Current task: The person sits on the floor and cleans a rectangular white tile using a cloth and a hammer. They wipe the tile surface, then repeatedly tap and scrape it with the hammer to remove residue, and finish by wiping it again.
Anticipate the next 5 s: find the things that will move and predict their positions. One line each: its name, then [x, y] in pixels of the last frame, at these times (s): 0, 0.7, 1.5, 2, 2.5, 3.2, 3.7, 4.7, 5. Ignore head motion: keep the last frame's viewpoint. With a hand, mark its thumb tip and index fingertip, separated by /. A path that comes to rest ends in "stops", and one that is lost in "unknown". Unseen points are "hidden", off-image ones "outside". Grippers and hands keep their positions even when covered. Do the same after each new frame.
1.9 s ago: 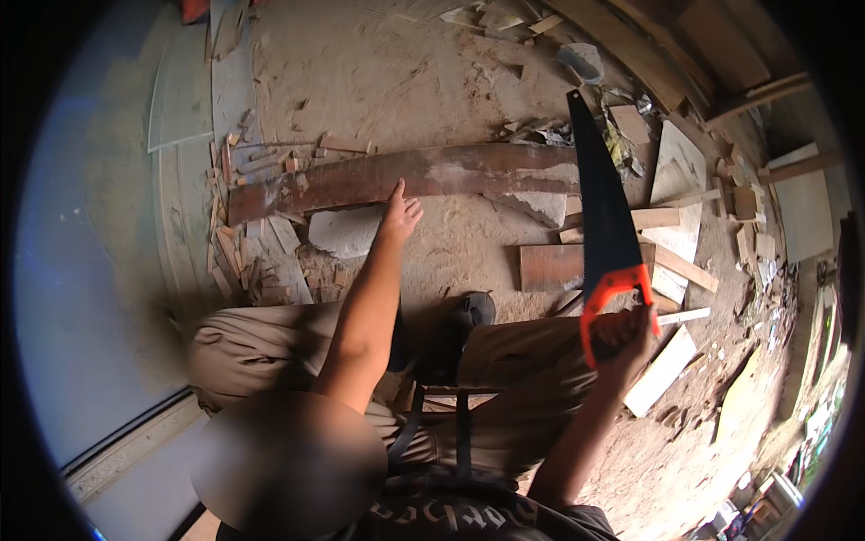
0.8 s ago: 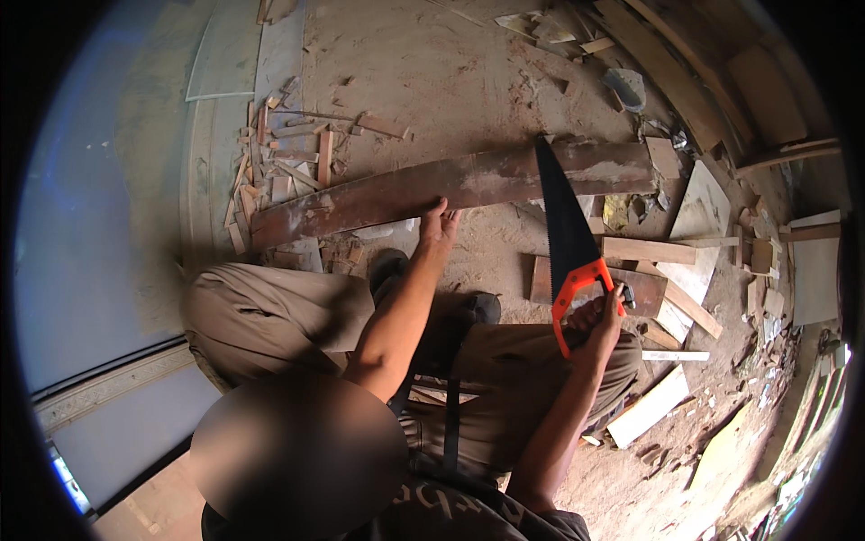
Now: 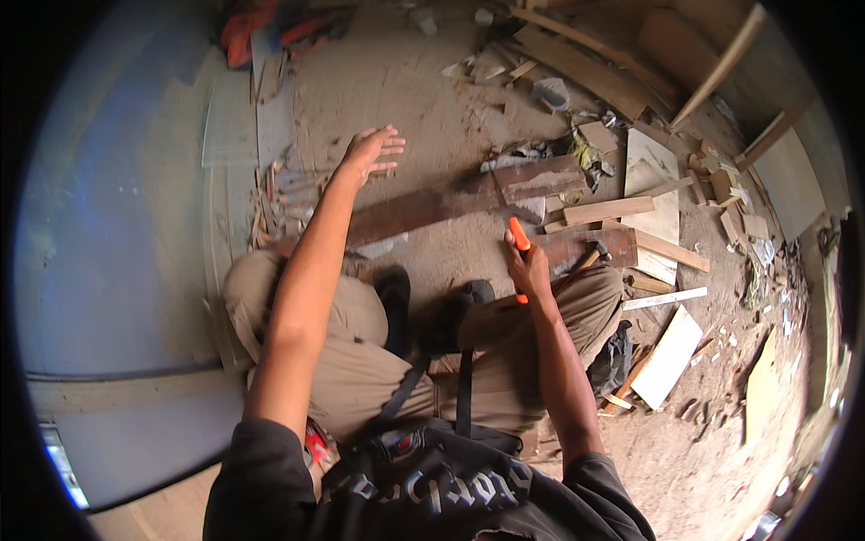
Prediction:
hand saw with orange handle: [512, 223] [500, 231] [459, 240] [462, 214] [470, 252] [463, 221] [462, 229] [464, 228] [454, 248]
long dark brown plank: [426, 207] [429, 208] [418, 218] [423, 217] [425, 212] [427, 215] [423, 211] [431, 227] [422, 227]
left hand: [391, 130]/[395, 137] [427, 188]/[418, 187] [432, 192]/[423, 200] [436, 193]/[432, 204] [435, 185]/[427, 194] [432, 187]/[425, 198] [439, 192]/[425, 191] [443, 214]/[440, 211] [441, 224]/[433, 213]
right hand: [507, 236]/[515, 255] [498, 264]/[506, 280] [454, 273]/[463, 286] [465, 236]/[472, 251] [469, 283]/[474, 297] [465, 246]/[471, 262] [459, 257]/[470, 276] [461, 254]/[470, 268] [442, 280]/[450, 297]

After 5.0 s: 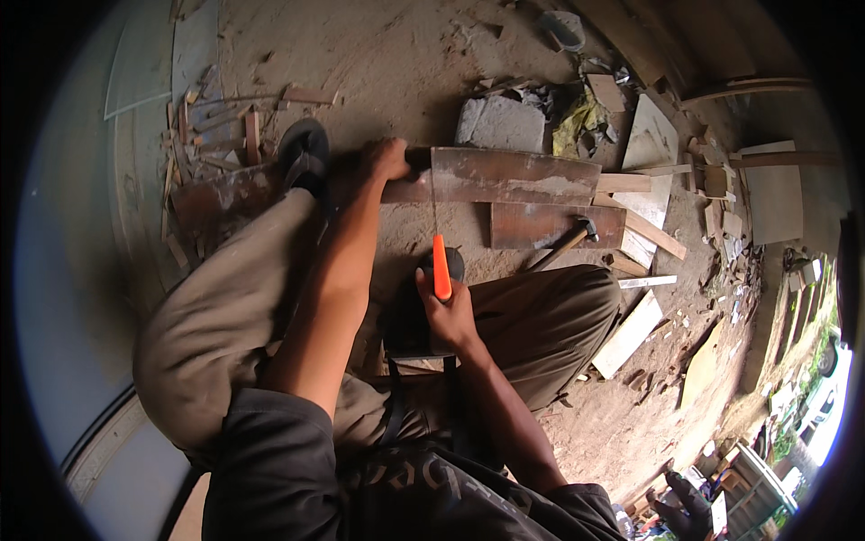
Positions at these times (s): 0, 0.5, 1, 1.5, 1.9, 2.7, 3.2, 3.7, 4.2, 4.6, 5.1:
hand saw with orange handle: [437, 230] [428, 177] [431, 190] [431, 165] [435, 196] [427, 194] [445, 195] [444, 200] [452, 176] [443, 194] [668, 280]
long dark brown plank: [385, 174] [392, 141] [393, 149] [387, 150] [386, 152] [392, 141] [416, 134] [423, 143] [429, 142] [412, 144] [467, 149]
left hand: [408, 171]/[399, 155] [374, 112]/[381, 118] [397, 143]/[388, 125] [382, 120]/[375, 123] [392, 146]/[386, 119] [413, 151]/[409, 156] [445, 175]/[438, 185] [405, 182]/[391, 152] [409, 197]/[413, 164] [404, 190]/[394, 156] [515, 159]/[503, 140]
right hand: [420, 275]/[428, 294] [422, 234]/[432, 241] [433, 249]/[443, 253] [429, 211]/[439, 215] [427, 241]/[431, 245] [421, 232]/[428, 235] [435, 221]/[444, 221] [428, 228]/[436, 237] [437, 187]/[446, 204] [444, 230]/[449, 248] [659, 361]/[627, 343]

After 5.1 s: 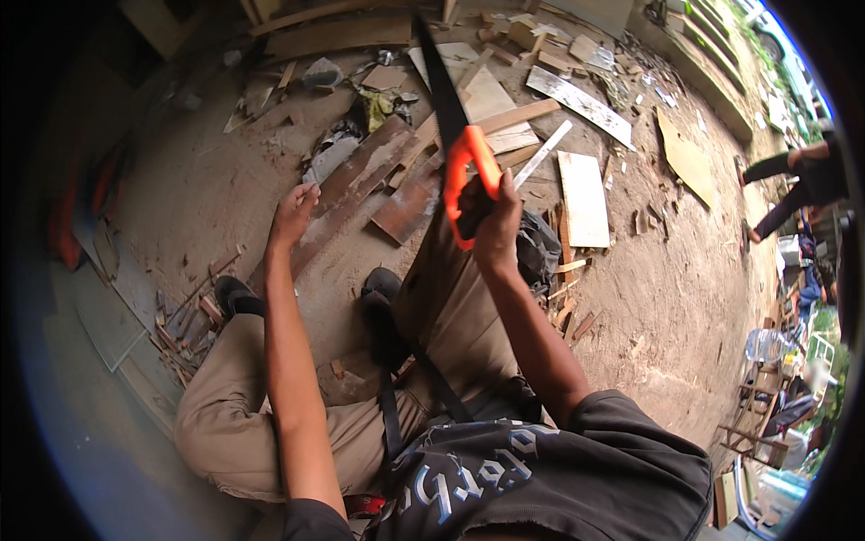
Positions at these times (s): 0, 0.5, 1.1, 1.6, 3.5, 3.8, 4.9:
hand saw with orange handle: [454, 128] [592, 244] [595, 264] [597, 255] stops
dirty rectangular white tile: [581, 105] [581, 105] [581, 105] [581, 105] [510, 110] [466, 111] [459, 110]
left hand: [317, 187]/[315, 184] [466, 142]/[458, 132] [484, 107]/[478, 95] [502, 116]/[503, 111] [427, 91]/[431, 104] [386, 108]/[398, 123] [535, 35]/[527, 36]
right hand: [511, 173]/[471, 193] [578, 257]/[571, 266] [563, 242]/[571, 246] [571, 187]/[565, 193] [526, 116]/[525, 120] [485, 123]/[475, 132] [633, 126]/[625, 138]

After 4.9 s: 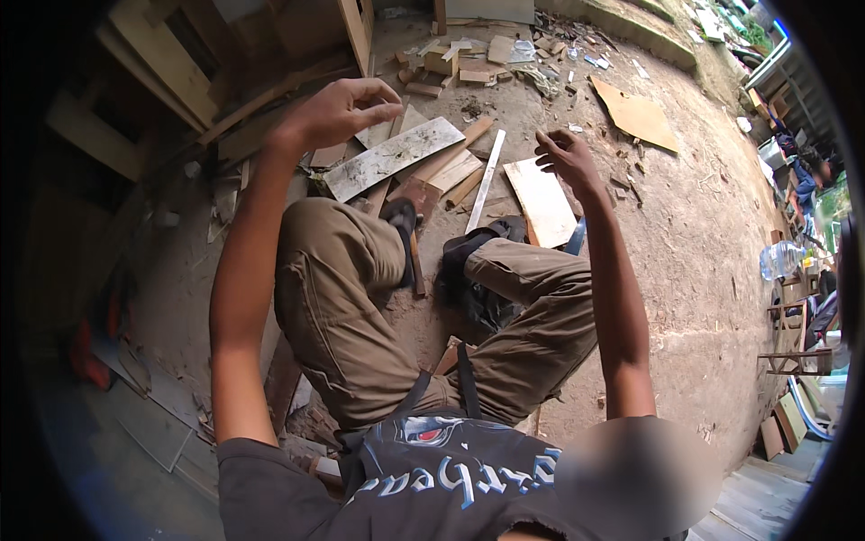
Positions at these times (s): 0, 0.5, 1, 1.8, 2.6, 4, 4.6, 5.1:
dirty rectangular white tile: [395, 157] [395, 157] [395, 157] [395, 157] [393, 174] [388, 160] [409, 137] [401, 139]
pale yellowish cloth: [537, 81] [537, 81] [537, 81] [539, 104] [445, 134] [337, 180] [356, 127] [393, 89]
left hand: [397, 109]/[396, 106] [450, 163]/[446, 154] [462, 178]/[461, 158] [465, 178]/[463, 158] [323, 198]/[331, 204] [311, 203]/[321, 202] [351, 183]/[350, 186] [360, 162]/[362, 167]
right hand: [538, 129]/[538, 140] [517, 160]/[525, 161] [540, 123]/[545, 119] [548, 104]/[548, 106] [439, 137]/[438, 127] [367, 197]/[356, 192] [369, 100]/[367, 107] [398, 67]/[398, 67]

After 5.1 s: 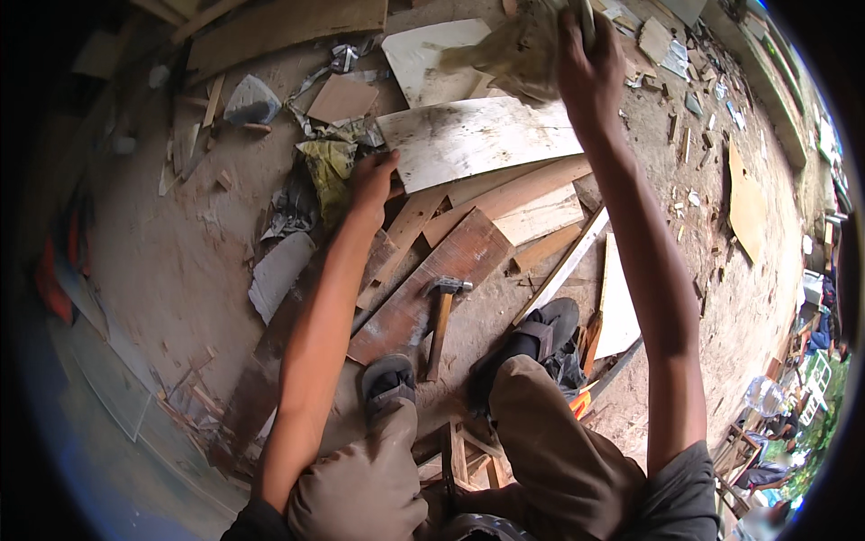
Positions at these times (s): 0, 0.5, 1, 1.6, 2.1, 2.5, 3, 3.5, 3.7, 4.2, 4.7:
dirty rectangular white tile: [484, 138] [466, 156] [486, 149] [459, 141] [464, 157] [471, 160] [479, 166] [457, 176] [467, 163] [475, 173] [477, 164]
pale yellowish cloth: [520, 54] [547, 143] [462, 111] [503, 109] [482, 119] [512, 108] [539, 120] [476, 136] [427, 148] [469, 151] [386, 162]
left hand: [395, 153]/[396, 157] [357, 185]/[353, 189] [341, 177]/[337, 173] [359, 178]/[339, 149] [374, 219]/[345, 184] [378, 207]/[349, 172] [382, 218]/[363, 189] [378, 221]/[359, 203] [380, 227]/[361, 207] [395, 232]/[374, 213] [394, 239]/[381, 207]
right hand: [560, 21]/[555, 16] [523, 138]/[521, 136] [401, 191]/[385, 166] [476, 126]/[473, 113] [442, 132]/[438, 134] [470, 115]/[467, 122] [528, 126]/[523, 135] [434, 158]/[436, 157] [399, 170]/[403, 164] [404, 174]/[406, 168] [366, 222]/[369, 215]

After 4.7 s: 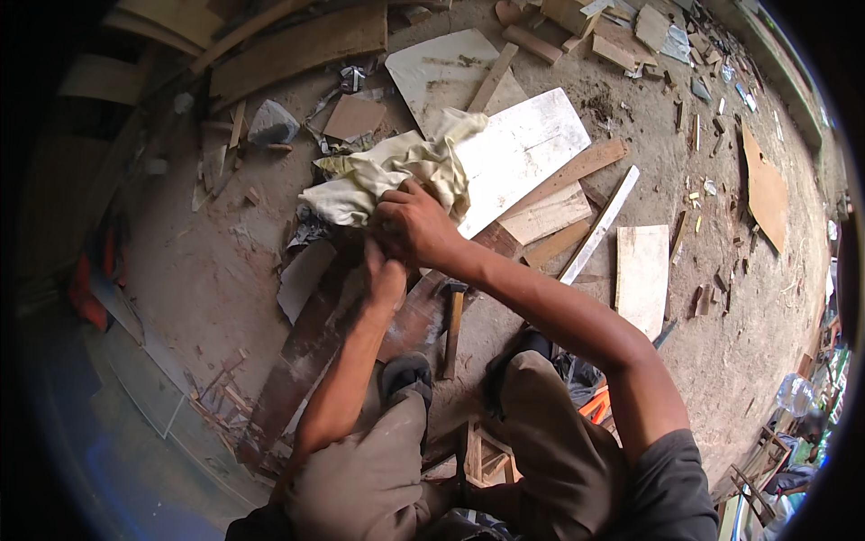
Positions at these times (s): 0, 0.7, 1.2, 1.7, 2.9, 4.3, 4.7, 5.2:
dirty rectangular white tile: [476, 169] [458, 181] [480, 164] [481, 173] [488, 186] [457, 194] [449, 185] [444, 188]
pale yellowish cloth: [395, 173] [511, 135] [420, 176] [415, 184] [593, 219] [493, 164] [541, 208] [541, 208]
left hand: [406, 242]/[394, 214] [395, 235]/[384, 213] [402, 237]/[388, 215] [392, 232]/[404, 206] [431, 289]/[448, 242] [361, 240]/[368, 232] [341, 225]/[354, 219] [341, 230]/[359, 223]
right hand: [380, 228]/[381, 221] [465, 184]/[468, 176] [414, 225]/[414, 215] [411, 234]/[415, 226] [605, 234]/[609, 235] [437, 200]/[437, 189] [496, 299]/[508, 299] [441, 325]/[460, 325]

